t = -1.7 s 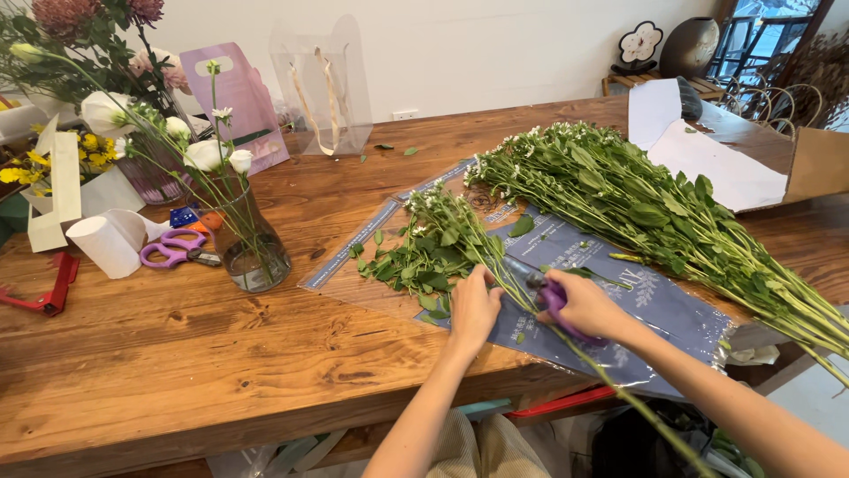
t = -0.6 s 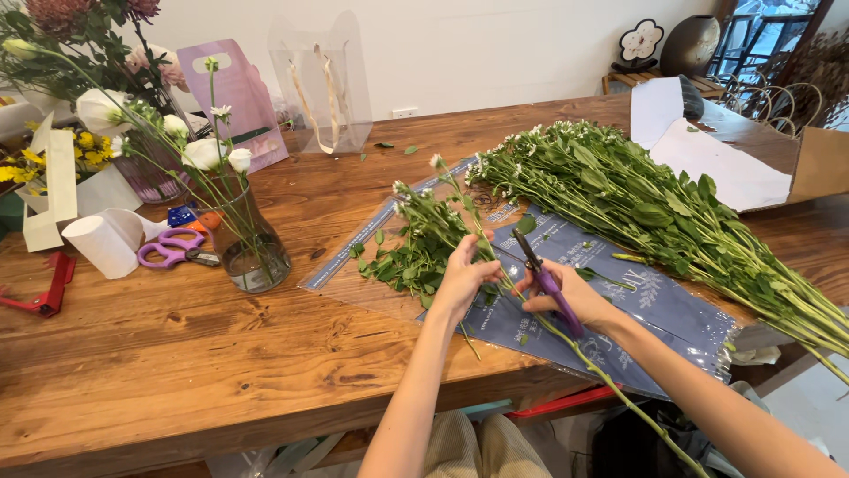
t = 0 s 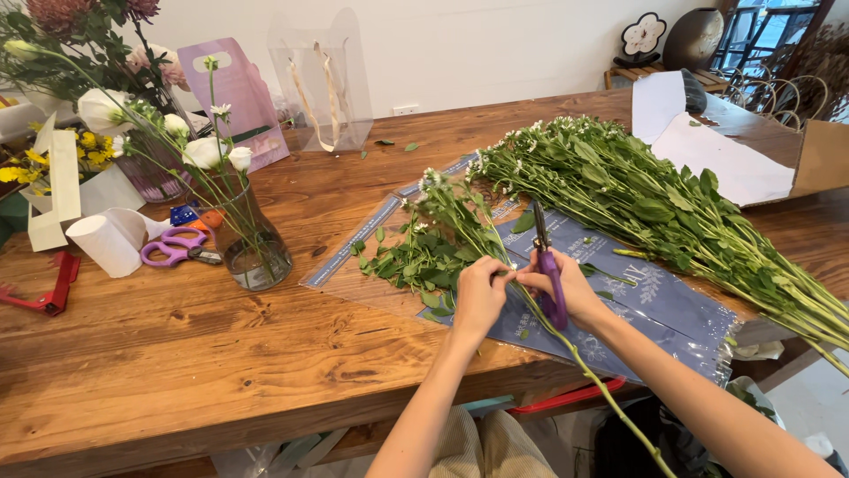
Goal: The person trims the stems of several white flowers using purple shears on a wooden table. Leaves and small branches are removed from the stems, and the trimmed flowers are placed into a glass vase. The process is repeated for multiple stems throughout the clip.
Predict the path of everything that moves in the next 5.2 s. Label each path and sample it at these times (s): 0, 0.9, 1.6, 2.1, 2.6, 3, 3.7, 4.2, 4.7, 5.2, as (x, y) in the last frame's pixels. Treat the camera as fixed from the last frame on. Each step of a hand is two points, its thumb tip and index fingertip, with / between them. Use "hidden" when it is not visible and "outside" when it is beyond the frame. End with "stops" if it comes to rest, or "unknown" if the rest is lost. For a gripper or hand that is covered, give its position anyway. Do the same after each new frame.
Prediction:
purple-handled shears: (548, 270) (529, 275) (526, 269) (521, 274) (517, 274) (520, 287) (513, 259) stops
long branching white-flowered stem: (529, 300) (518, 306) (519, 307) (517, 316) (512, 311) (516, 319) (515, 313) stops
left hand: (517, 273)/(517, 274) (486, 256)/(492, 266) (463, 256)/(476, 259) (505, 270)/(497, 276) (454, 247)/(462, 260) (473, 232)/(469, 234) (475, 243)/(472, 238) (473, 259)/(478, 256) (476, 249)/(482, 224) (483, 263)/(489, 255)
right hand: (516, 279)/(528, 266) (504, 293)/(512, 277) (496, 282)/(509, 271) (491, 289)/(503, 275) (490, 289)/(501, 275) (493, 306)/(504, 290) (482, 272)/(496, 261) (484, 267)/(499, 256) (485, 274)/(496, 264) (486, 278)/(497, 267)

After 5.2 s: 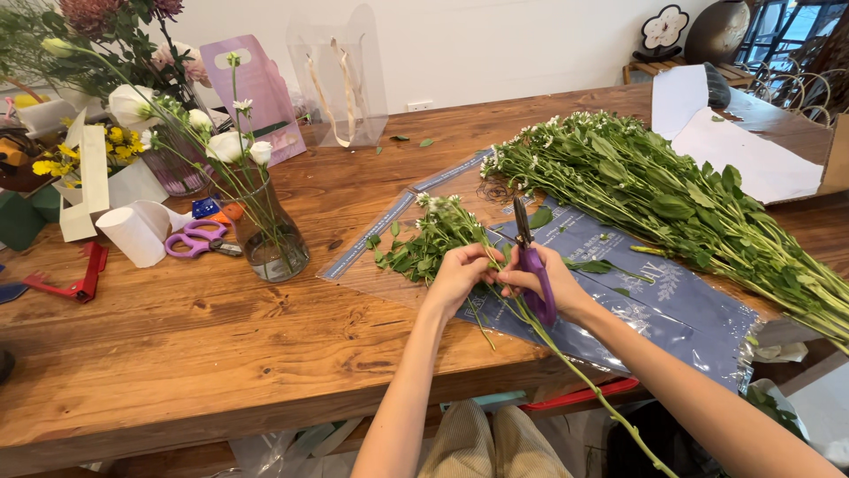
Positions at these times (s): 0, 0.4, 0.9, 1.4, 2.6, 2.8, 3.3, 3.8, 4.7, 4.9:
purple-handled shears: (531, 259) (529, 261) (524, 266) (529, 261) (518, 236) (513, 232) (515, 229) (511, 218) (523, 227) (526, 228)
left hand: (494, 261)/(501, 253) (488, 259)/(497, 260) (488, 245)/(477, 237) (487, 257)/(484, 257) (478, 216)/(476, 215) (470, 218)/(474, 214) (472, 221)/(468, 229) (467, 214)/(467, 219) (483, 235)/(483, 233) (452, 230)/(451, 218)
right hand: (497, 276)/(508, 265) (498, 277)/(507, 266) (493, 284)/(505, 269) (498, 278)/(510, 264) (481, 245)/(495, 237) (475, 241)/(492, 234) (481, 235)/(498, 228) (477, 225)/(496, 218) (489, 237)/(503, 230) (492, 240)/(506, 231)

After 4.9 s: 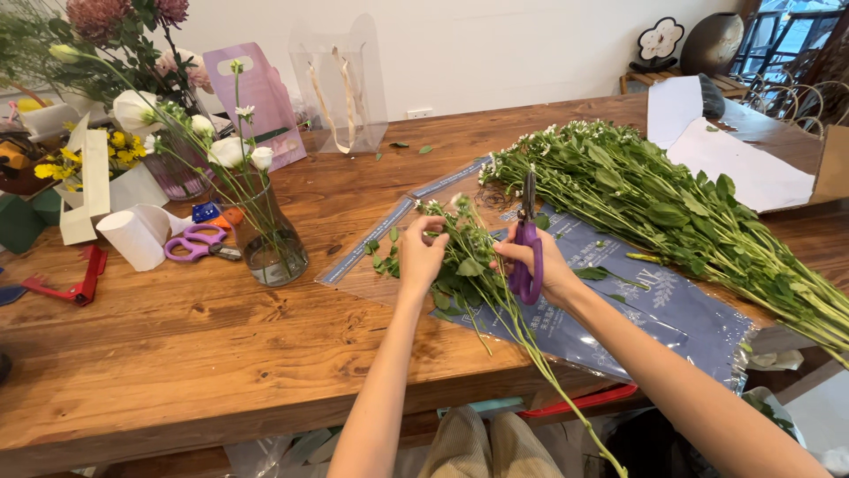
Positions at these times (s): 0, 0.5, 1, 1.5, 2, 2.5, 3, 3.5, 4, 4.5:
purple-handled shears: (527, 235) (523, 237) (515, 243) (519, 242) (533, 240) (530, 246) (529, 248) (531, 246) (559, 235) (608, 333)
long branching white-flowered stem: (513, 319) (515, 318) (514, 321) (516, 322) (519, 322) (520, 326) (520, 325) (521, 326) (536, 324) (574, 334)
left hand: (453, 237)/(452, 225) (489, 236)/(483, 238) (473, 216)/(466, 212) (463, 197)/(455, 209) (486, 209)/(491, 206) (483, 223)/(480, 209) (455, 190)/(469, 189) (471, 216)/(472, 215) (441, 209)/(443, 211) (545, 293)/(521, 272)
right hand: (493, 246)/(506, 238) (489, 247)/(503, 240) (481, 254)/(495, 244) (488, 251)/(501, 242) (501, 253)/(513, 246) (498, 260)/(510, 252) (495, 262)/(508, 252) (497, 261)/(510, 251) (522, 244)/(533, 238) (576, 352)/(602, 343)

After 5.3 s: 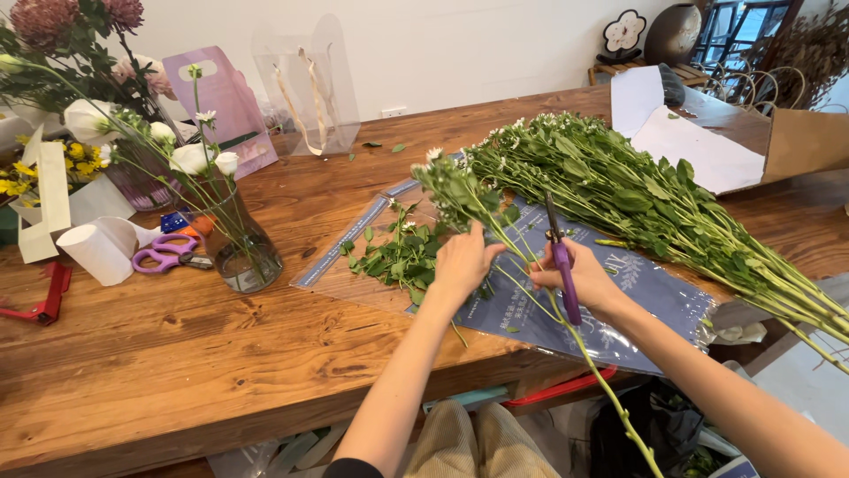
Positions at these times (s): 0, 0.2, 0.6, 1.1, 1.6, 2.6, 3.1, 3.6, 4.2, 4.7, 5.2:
purple-handled shears: (561, 258) (552, 247) (529, 247) (542, 251) (539, 259) (556, 252) (551, 252) (548, 249) (585, 234) (526, 224) (516, 227)
long branching white-flowered stem: (550, 295) (544, 282) (525, 282) (534, 271) (537, 279) (545, 284) (543, 287) (547, 286) (575, 287) (571, 279) (571, 279)
left hand: (501, 249)/(477, 236) (494, 220)/(480, 230) (490, 243)/(482, 258) (435, 215)/(422, 192) (452, 211)/(439, 203) (469, 242)/(465, 247) (466, 223)/(457, 211) (489, 241)/(484, 243) (390, 208)/(390, 213) (423, 248)/(429, 257) (469, 250)/(469, 255)
right hand: (529, 279)/(542, 260) (520, 267)/(534, 244) (499, 262)/(512, 244) (513, 268)/(524, 247) (511, 275)/(520, 259) (522, 270)/(536, 252) (519, 270)/(533, 251) (518, 272)/(529, 252) (549, 251)/(570, 238) (477, 225)/(498, 219) (475, 228)/(499, 221)

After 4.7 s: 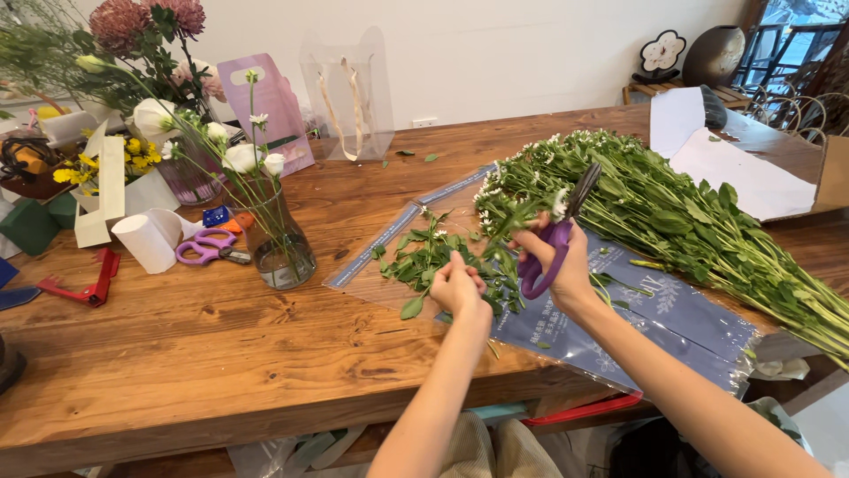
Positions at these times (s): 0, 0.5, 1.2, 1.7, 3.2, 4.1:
purple-handled shears: (557, 235) (546, 238) (547, 245) (577, 243) (559, 256) (556, 258)
short white-flowered sprig: (512, 231) (513, 240) (522, 244) (542, 242) (528, 271) (523, 273)
left hand: (450, 254)/(456, 264) (496, 259)/(496, 263) (489, 236)/(492, 240) (470, 252)/(468, 253) (507, 253)/(511, 245) (498, 253)/(496, 252)
right hand: (508, 233)/(529, 229) (505, 237)/(529, 231) (505, 247)/(527, 238) (535, 239)/(543, 242) (519, 259)/(530, 242) (518, 258)/(533, 248)

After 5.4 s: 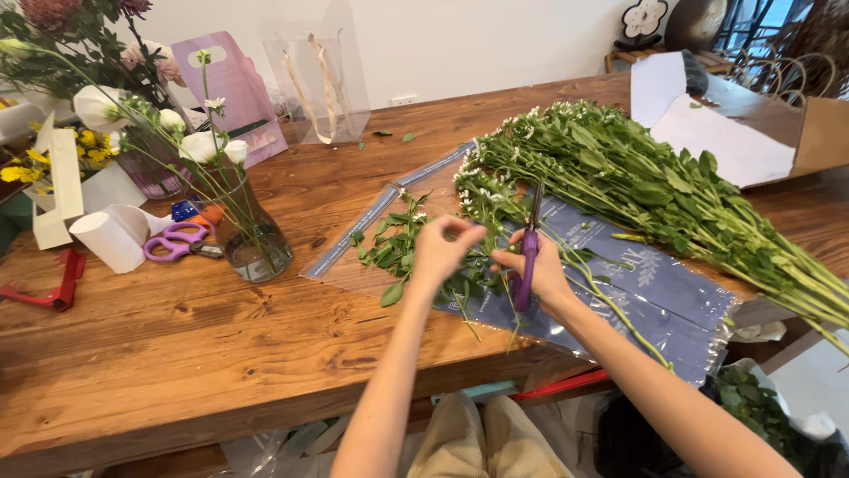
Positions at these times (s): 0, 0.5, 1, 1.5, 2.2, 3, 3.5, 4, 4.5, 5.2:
purple-handled shears: (529, 244) (528, 244) (550, 232) (581, 223) (586, 218) (557, 237) (538, 244) (535, 251) (536, 251) (538, 241)
short white-flowered sprig: (503, 266) (502, 268) (513, 249) (540, 227) (544, 226) (527, 261) (516, 268) (514, 276) (515, 275) (515, 263)
left hand: (482, 228)/(471, 227) (478, 235)/(485, 234) (510, 264)/(511, 251) (468, 246)/(471, 257) (482, 261)/(482, 252) (459, 232)/(465, 223) (480, 230)/(481, 229) (443, 222)/(450, 213) (485, 247)/(489, 241) (465, 213)/(472, 212)
right hand: (484, 257)/(504, 245) (488, 255)/(507, 243) (513, 231)/(524, 223) (543, 209)/(566, 210) (549, 210)/(573, 211) (516, 247)/(536, 232) (503, 271)/(516, 251) (507, 279)/(520, 261) (505, 280)/(518, 261) (504, 268)/(517, 249)

